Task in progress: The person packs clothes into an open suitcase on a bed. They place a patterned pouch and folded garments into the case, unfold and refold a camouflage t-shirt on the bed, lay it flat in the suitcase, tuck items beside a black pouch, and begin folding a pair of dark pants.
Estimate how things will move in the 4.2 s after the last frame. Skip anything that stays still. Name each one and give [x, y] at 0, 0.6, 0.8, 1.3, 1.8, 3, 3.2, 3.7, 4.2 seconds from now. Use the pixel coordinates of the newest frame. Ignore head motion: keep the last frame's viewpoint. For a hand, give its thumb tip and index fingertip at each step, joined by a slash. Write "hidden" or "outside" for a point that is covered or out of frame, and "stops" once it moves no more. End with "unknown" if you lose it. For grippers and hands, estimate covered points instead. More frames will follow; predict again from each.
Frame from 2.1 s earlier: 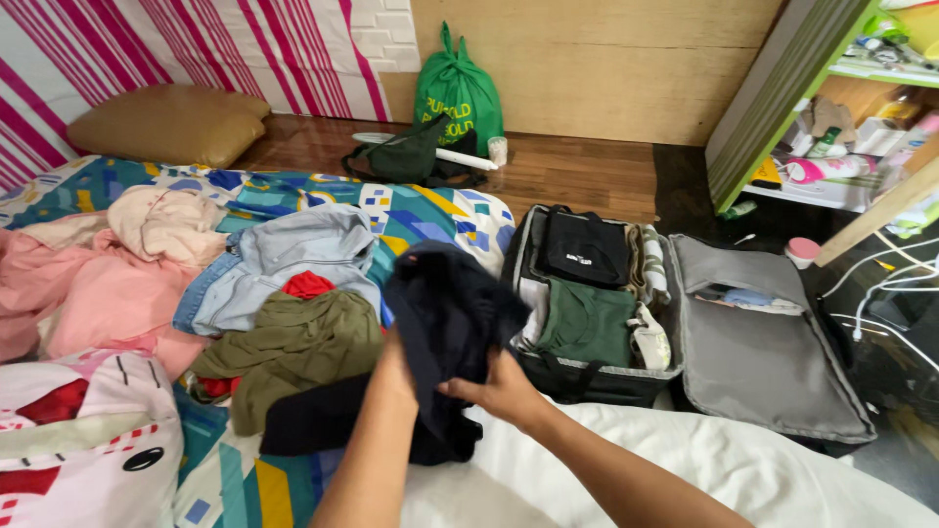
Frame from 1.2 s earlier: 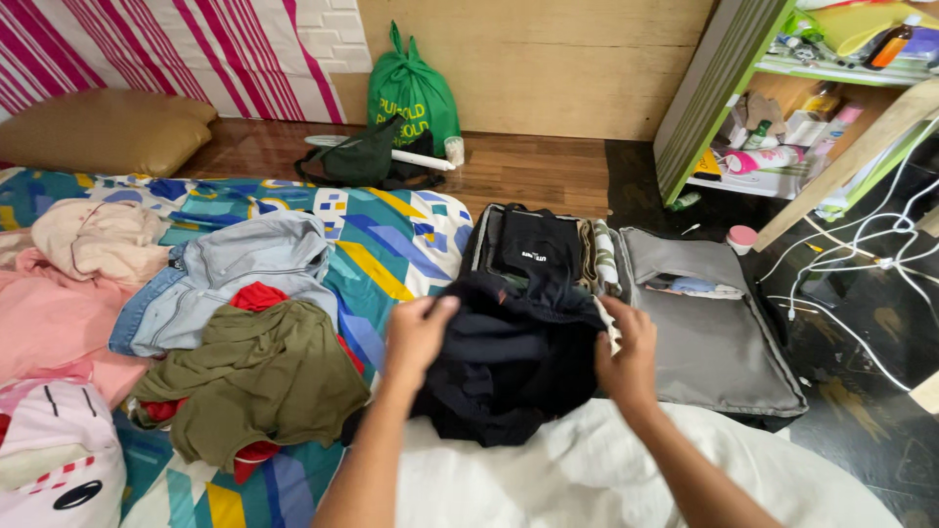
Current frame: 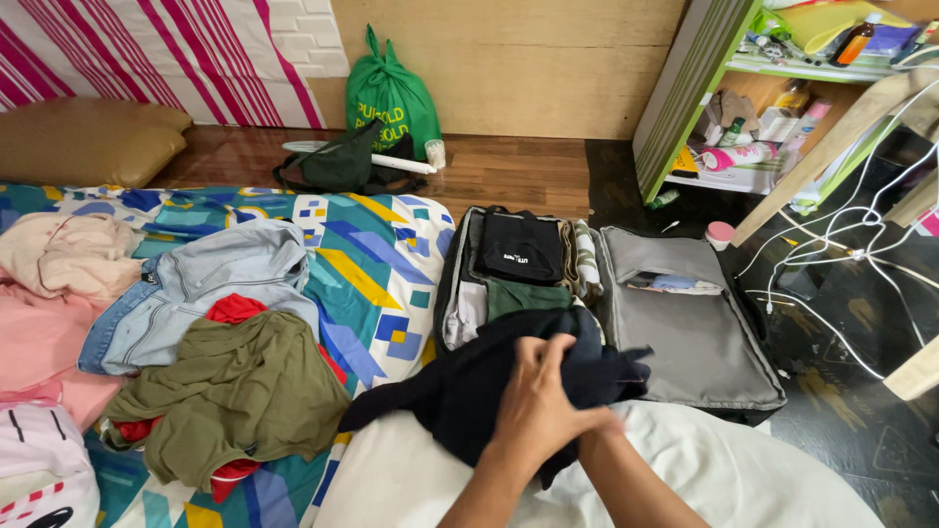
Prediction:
dark navy shorts with orange stripe: [491, 384] [512, 380] [528, 381] [521, 406] [484, 407] [482, 357] [485, 351] [536, 376] [549, 392]
left hand: [616, 414]/[558, 346] [596, 400]/[568, 367] [569, 383]/[542, 357] [486, 353]/[497, 363] [400, 398]/[378, 398] [412, 284]/[400, 308] [473, 292]/[484, 279] [649, 453]/[658, 380] [586, 404]/[577, 378]
right hand: [585, 335]/[559, 322] [550, 352]/[524, 342] [548, 352]/[524, 342] [520, 360]/[497, 354] [541, 387]/[521, 381] [624, 374]/[603, 331] [565, 375]/[536, 367] [538, 381]/[524, 353] [562, 347]/[526, 317]

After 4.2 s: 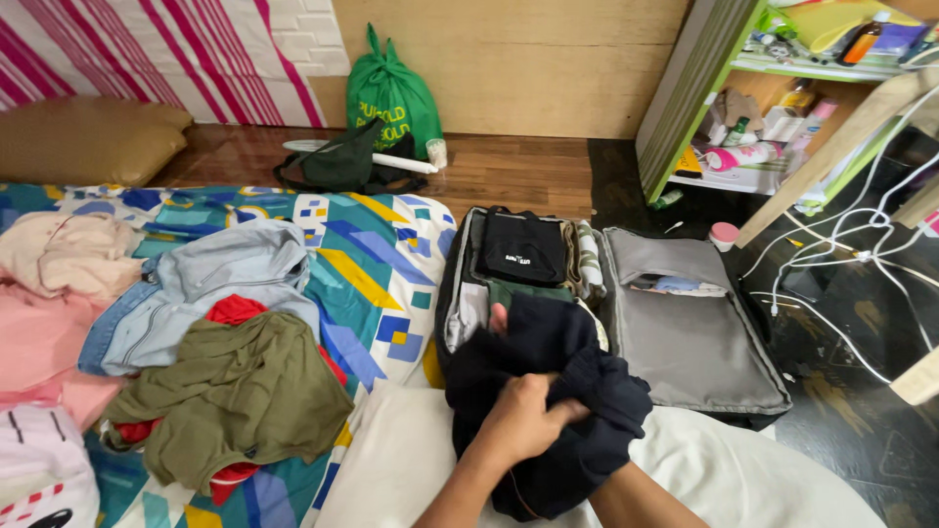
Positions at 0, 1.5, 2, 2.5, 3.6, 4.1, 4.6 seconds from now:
dark navy shorts with orange stripe: [550, 396] [515, 311] [529, 328] [545, 373] [543, 334] [519, 359] [497, 389]
left hand: [588, 409]/[578, 382] [478, 249]/[475, 244] [475, 351]/[467, 308] [547, 320]/[550, 306] [442, 289]/[441, 269] [418, 280]/[391, 265] [399, 326]/[409, 303]
right hand: [563, 351]/[526, 320] [553, 362]/[568, 343] [606, 322]/[612, 308] [584, 369]/[571, 335] [705, 255]/[712, 236] [700, 271]/[725, 261] [663, 393]/[654, 380]

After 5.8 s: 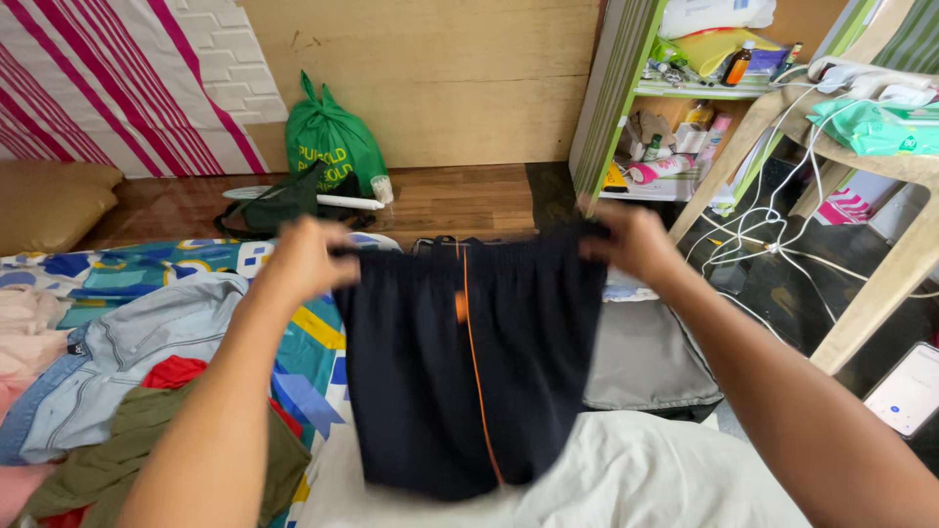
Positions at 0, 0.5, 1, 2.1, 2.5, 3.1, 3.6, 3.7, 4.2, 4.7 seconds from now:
dark navy shorts with orange stripe: [467, 359] [472, 292] [478, 362] [466, 440] [480, 440] [473, 436] [475, 434] [474, 435] [470, 421] [431, 409]
left hand: [357, 271]/[354, 248] [345, 297]/[347, 273] [378, 330]/[379, 317] outside [355, 373]/[351, 383] [364, 404]/[355, 414] [385, 401]/[379, 412] [381, 399]/[371, 424] [348, 353]/[347, 357] [309, 481]/[296, 440]
right hand: [582, 249]/[582, 199] [621, 263]/[602, 257] [593, 308]/[593, 297] outside [541, 350]/[540, 351] [547, 393]/[556, 401] [531, 389]/[552, 384] [527, 381]/[553, 384] [547, 313]/[549, 314] [565, 395]/[554, 366]

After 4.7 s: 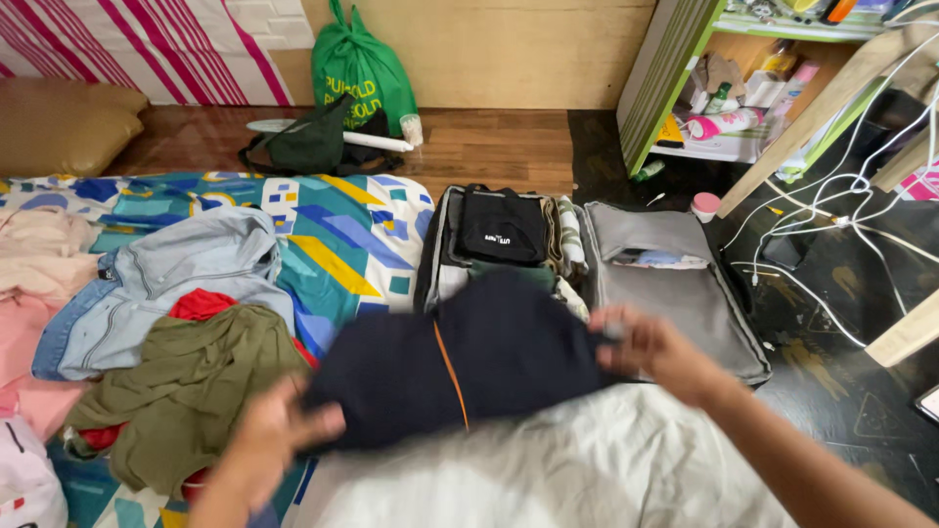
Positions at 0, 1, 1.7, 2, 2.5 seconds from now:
dark navy shorts with orange stripe: [462, 364] [485, 450] [489, 455] [492, 456] [498, 451]
left hand: [336, 422]/[324, 382] [410, 406]/[413, 412] [383, 486]/[357, 410] [377, 492]/[361, 432] [386, 419]/[359, 392]
right hand: [602, 359]/[592, 329] [552, 403]/[569, 388] [591, 435]/[585, 436] [596, 459]/[596, 450] [576, 415]/[565, 375]

